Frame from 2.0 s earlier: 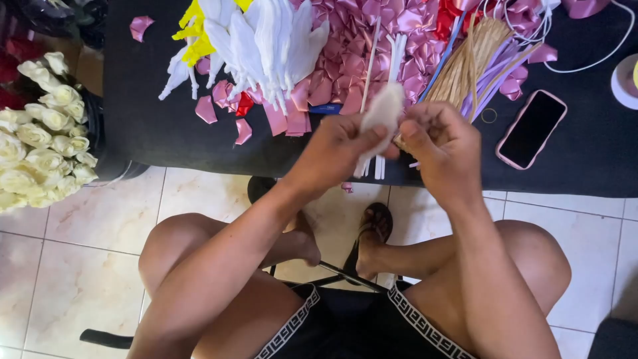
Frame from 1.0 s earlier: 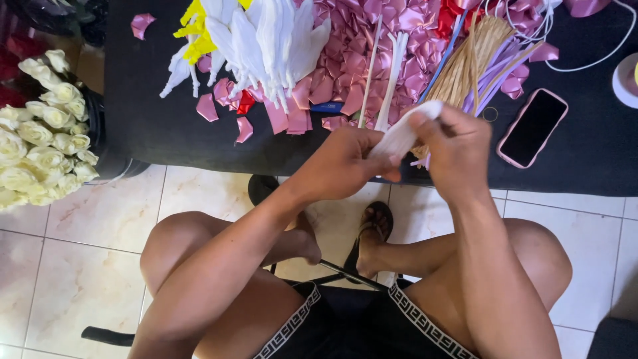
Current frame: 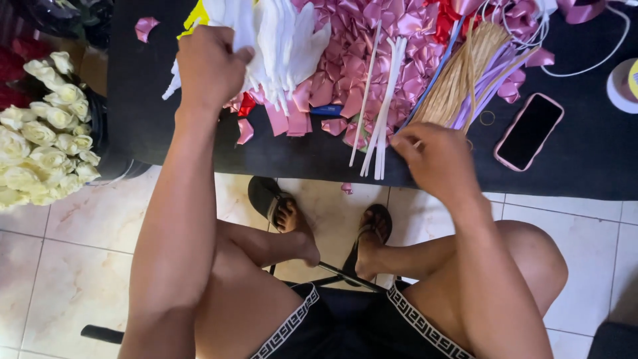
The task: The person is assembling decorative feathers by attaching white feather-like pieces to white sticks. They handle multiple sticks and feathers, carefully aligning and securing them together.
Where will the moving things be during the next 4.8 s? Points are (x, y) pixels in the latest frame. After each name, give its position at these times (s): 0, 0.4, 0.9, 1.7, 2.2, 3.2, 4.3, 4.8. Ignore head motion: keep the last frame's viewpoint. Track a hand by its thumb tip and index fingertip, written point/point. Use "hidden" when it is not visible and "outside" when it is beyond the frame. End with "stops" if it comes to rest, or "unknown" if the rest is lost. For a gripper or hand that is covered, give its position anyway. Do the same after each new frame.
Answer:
white pipe-cleaner feather: (242, 30) (243, 14) hidden hidden hidden hidden hidden hidden
white pipe cleaner: (366, 93) (366, 93) (358, 93) (323, 123) (359, 152) (329, 110) (283, 70) (272, 67)
left hand: (248, 53)/(224, 65) (264, 43)/(264, 50) (344, 138)/(345, 136) (295, 65)/(306, 64) (380, 116)/(386, 112) (328, 72)/(343, 76) (332, 74)/(342, 91) (339, 83)/(343, 98)
right hand: (394, 140)/(396, 142) (367, 147)/(367, 142) (352, 149)/(355, 146) (440, 164)/(430, 154) (379, 135)/(388, 127) (368, 145)/(346, 153) (359, 156)/(367, 142) (397, 136)/(385, 124)

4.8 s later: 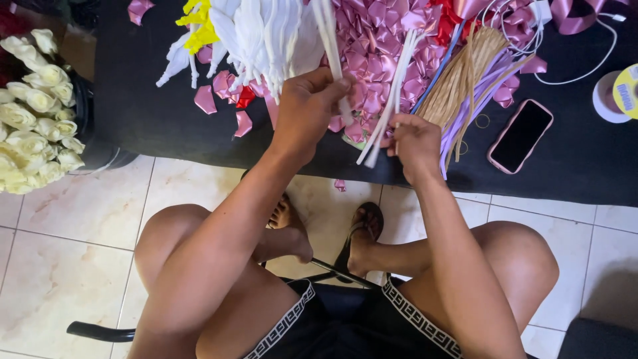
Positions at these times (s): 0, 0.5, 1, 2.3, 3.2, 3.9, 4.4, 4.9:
white pipe cleaner: (333, 55) (338, 80) (291, 65) (306, 68) (303, 60) (333, 73) (301, 60) (306, 62)
white pipe cleaner: (397, 105) (381, 102) (418, 131) (359, 94) (305, 55) (336, 63) (309, 58) (328, 60)
white pipe cleaner: hidden hidden hidden hidden (396, 98) (392, 97) (347, 138) (397, 98)
left hand: (350, 79)/(354, 94) (368, 90)/(373, 103) (327, 54)/(331, 59) (345, 64)/(355, 67) (327, 60)/(339, 82) (357, 88)/(354, 101) (330, 68)/(344, 72) (349, 68)/(356, 58)
right hand: (398, 135)/(387, 122) (365, 155)/(370, 133) (444, 127)/(438, 115) (374, 148)/(359, 140) (377, 135)/(386, 124) (387, 120)/(389, 109) (363, 165)/(356, 158) (446, 125)/(437, 110)

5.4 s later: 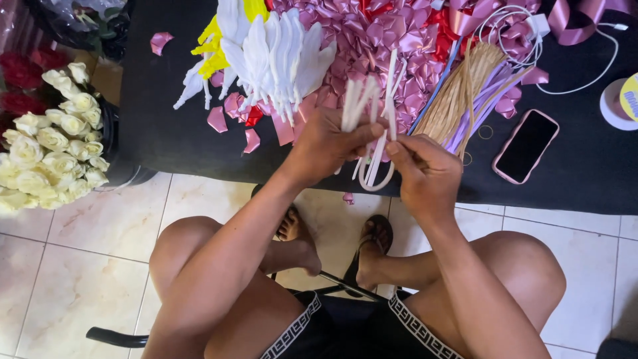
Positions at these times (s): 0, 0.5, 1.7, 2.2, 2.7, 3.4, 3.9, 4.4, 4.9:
white pipe cleaner: (351, 108) (347, 105) (319, 125) (358, 176) (363, 168) (369, 181) (378, 181) (373, 176) (380, 175)
white pipe cleaner: (363, 103) (358, 103) (327, 125) hidden hidden hidden hidden hidden hidden
white pipe cleaner: (384, 165) (376, 137) (326, 150) (356, 152) (386, 154) (389, 186) (395, 181) (410, 172) (387, 178)
left hand: (390, 128)/(379, 142) (381, 117)/(374, 134) (276, 107)/(368, 123) (398, 149)/(398, 115) (379, 144)/(390, 122) (378, 149)/(388, 136) (382, 148)/(390, 131) (380, 147)/(385, 124) (383, 144)/(387, 126)
right hand: (389, 142)/(391, 140) (392, 142)/(373, 156) (359, 157)/(359, 152) (389, 145)/(397, 126) (397, 142)/(404, 125) (391, 149)/(399, 128) (386, 142)/(403, 129) (411, 136)/(421, 126) (380, 142)/(388, 136)

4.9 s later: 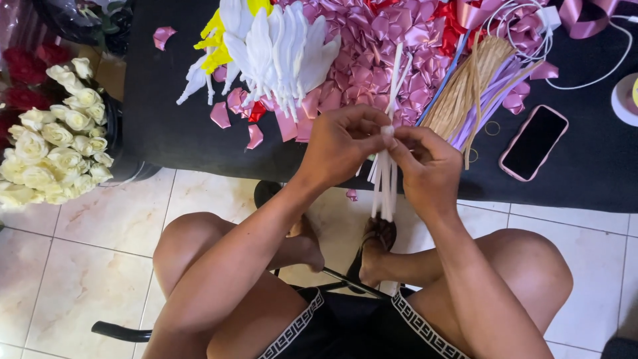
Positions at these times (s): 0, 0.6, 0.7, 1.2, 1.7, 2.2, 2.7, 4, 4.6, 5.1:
white pipe cleaner: (385, 172) (346, 150) (339, 145) (321, 132) (321, 134) (363, 166) (369, 163) (365, 198) (363, 209) (361, 210)
white pipe cleaner: (403, 80) (403, 80) (394, 83) (419, 86) (332, 155) (365, 106) (389, 120) (433, 108) (446, 112) (444, 116)
left hand: (388, 140)/(392, 121) (340, 100)/(350, 89) (334, 90)/(342, 84) (321, 72)/(327, 64) (313, 67)/(313, 63) (383, 113)/(389, 101) (379, 108)/(391, 103) (400, 137)/(409, 150) (408, 146)/(415, 160) (411, 150)/(415, 164)
right hand: (385, 138)/(393, 132) (398, 121)/(391, 115) (384, 127)/(372, 124) (418, 112)/(428, 85) (360, 173)/(358, 177) (403, 130)/(398, 127) (425, 131)/(413, 115) (442, 116)/(418, 131) (461, 113)/(430, 132) (474, 118)/(444, 131)

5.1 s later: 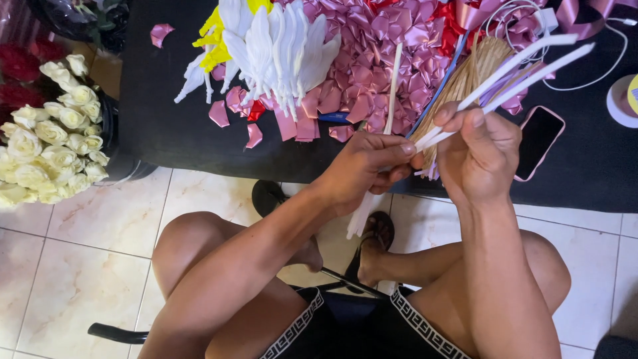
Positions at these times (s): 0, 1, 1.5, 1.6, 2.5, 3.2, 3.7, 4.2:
white pipe cleaner: (364, 209) (308, 165) (307, 160) (313, 160) (374, 169) (336, 139) (362, 160) (383, 167)
white pipe cleaner: (454, 115) (412, 124) (402, 126) (394, 136) (380, 119) (339, 83) (376, 105) (373, 110)
left hand: (415, 149)/(419, 163) (389, 150)/(389, 148) (391, 151)/(394, 152) (385, 152)/(384, 156) (380, 120)/(384, 115) (334, 77)/(338, 74) (381, 117)/(384, 113) (381, 127)/(388, 132)
right hand: (477, 118)/(447, 131) (401, 138)/(405, 157) (398, 144)/(398, 155) (394, 147)/(393, 152) (394, 139)/(389, 138) (376, 168)/(389, 179) (489, 102)/(483, 107) (399, 139)/(392, 148)

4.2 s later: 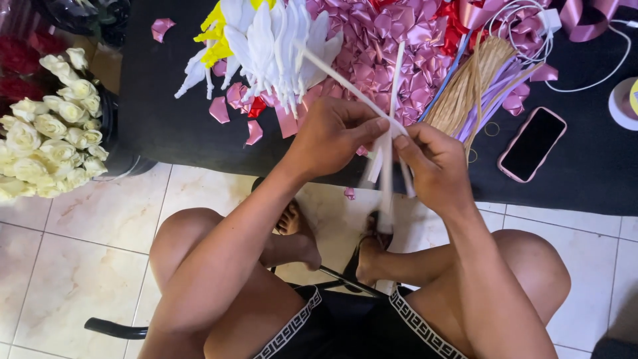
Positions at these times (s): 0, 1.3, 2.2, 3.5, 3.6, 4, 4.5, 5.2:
white pipe cleaner: (384, 165) (366, 173) (396, 142) (398, 143) (396, 141) stops
white pipe cleaner: (374, 107) (380, 103) (371, 100) (378, 89) (375, 91) (368, 85) (368, 87) (355, 89)
left hand: (382, 124)/(389, 129) (392, 132)/(388, 137) (387, 125)/(388, 131) (389, 136)/(400, 128) (381, 132)/(392, 124) (378, 128)/(386, 122) (381, 128)/(388, 124) (378, 118)/(384, 119)
right hand: (399, 137)/(392, 146) (396, 145)/(396, 153) (401, 137)/(402, 145) (389, 144)/(393, 152) (391, 141)/(393, 150) (384, 145)/(387, 149) (381, 145)/(380, 153) (393, 141)/(388, 158)

